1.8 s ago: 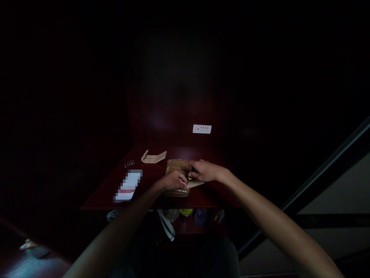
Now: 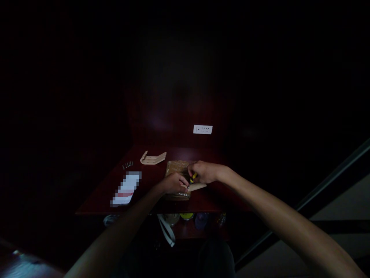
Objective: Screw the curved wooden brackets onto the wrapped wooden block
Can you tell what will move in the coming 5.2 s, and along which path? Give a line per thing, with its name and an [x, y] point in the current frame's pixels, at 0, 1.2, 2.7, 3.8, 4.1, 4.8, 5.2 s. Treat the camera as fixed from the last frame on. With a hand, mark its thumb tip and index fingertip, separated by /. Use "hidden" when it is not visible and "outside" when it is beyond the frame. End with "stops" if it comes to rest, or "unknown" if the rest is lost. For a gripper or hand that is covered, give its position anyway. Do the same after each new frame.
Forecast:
right hand: [196, 181]/[191, 178] [189, 182]/[192, 179] [193, 183]/[192, 176] [187, 176]/[194, 175] [193, 181]/[191, 174] [192, 179]/[189, 174] [187, 177]/[193, 173]

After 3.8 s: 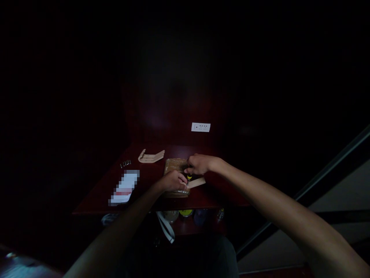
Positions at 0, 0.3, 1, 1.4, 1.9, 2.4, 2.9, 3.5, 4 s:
right hand: [186, 173]/[193, 172] [193, 178]/[190, 171] [192, 176]/[189, 171] [187, 174]/[192, 170] [186, 174]/[190, 171] [187, 172]/[188, 170] [188, 174]/[187, 170] [188, 173]/[190, 171] [192, 176]/[191, 172]

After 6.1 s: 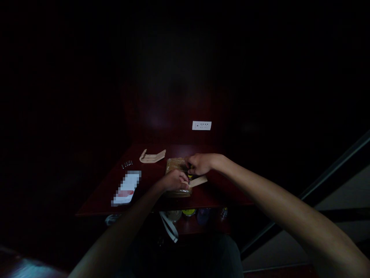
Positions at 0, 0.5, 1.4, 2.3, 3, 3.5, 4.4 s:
right hand: [191, 174]/[189, 169] [190, 173]/[193, 171] [190, 171]/[187, 168] [185, 169]/[190, 168] [195, 168]/[184, 161] stops

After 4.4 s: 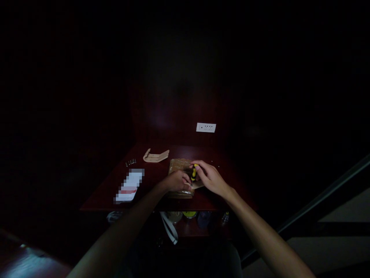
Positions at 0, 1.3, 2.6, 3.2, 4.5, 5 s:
left hand: [192, 190]/[192, 187] [191, 190]/[192, 187] [187, 190]/[192, 181] [186, 189]/[189, 174] [187, 188]/[188, 179] [187, 188]/[188, 179]
right hand: [197, 168]/[190, 162] [198, 171]/[192, 163] [196, 175]/[195, 173] [195, 175]/[193, 172] [194, 174]/[195, 171] [195, 174]/[192, 171]

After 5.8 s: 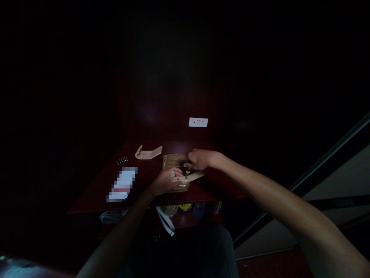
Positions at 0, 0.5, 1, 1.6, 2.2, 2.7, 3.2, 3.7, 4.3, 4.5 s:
right hand: [185, 167]/[192, 165] [186, 168]/[189, 167] [188, 168]/[186, 165] [185, 165]/[185, 165] [187, 163]/[182, 163] [191, 163]/[185, 157] [190, 162]/[189, 159] [193, 161]/[185, 156] [192, 164]/[189, 159] [191, 164]/[189, 159]

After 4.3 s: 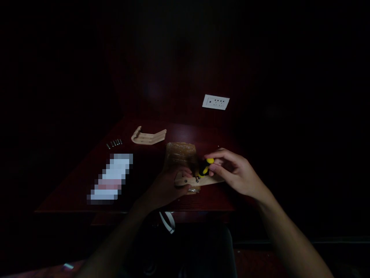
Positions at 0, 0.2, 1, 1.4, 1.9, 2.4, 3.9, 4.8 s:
right hand: [212, 167]/[206, 158] [211, 168]/[207, 158] [212, 163]/[202, 152] [205, 164]/[202, 161] [203, 176]/[201, 165] [205, 178]/[198, 166] [209, 180]/[199, 167] [199, 170]/[205, 166]

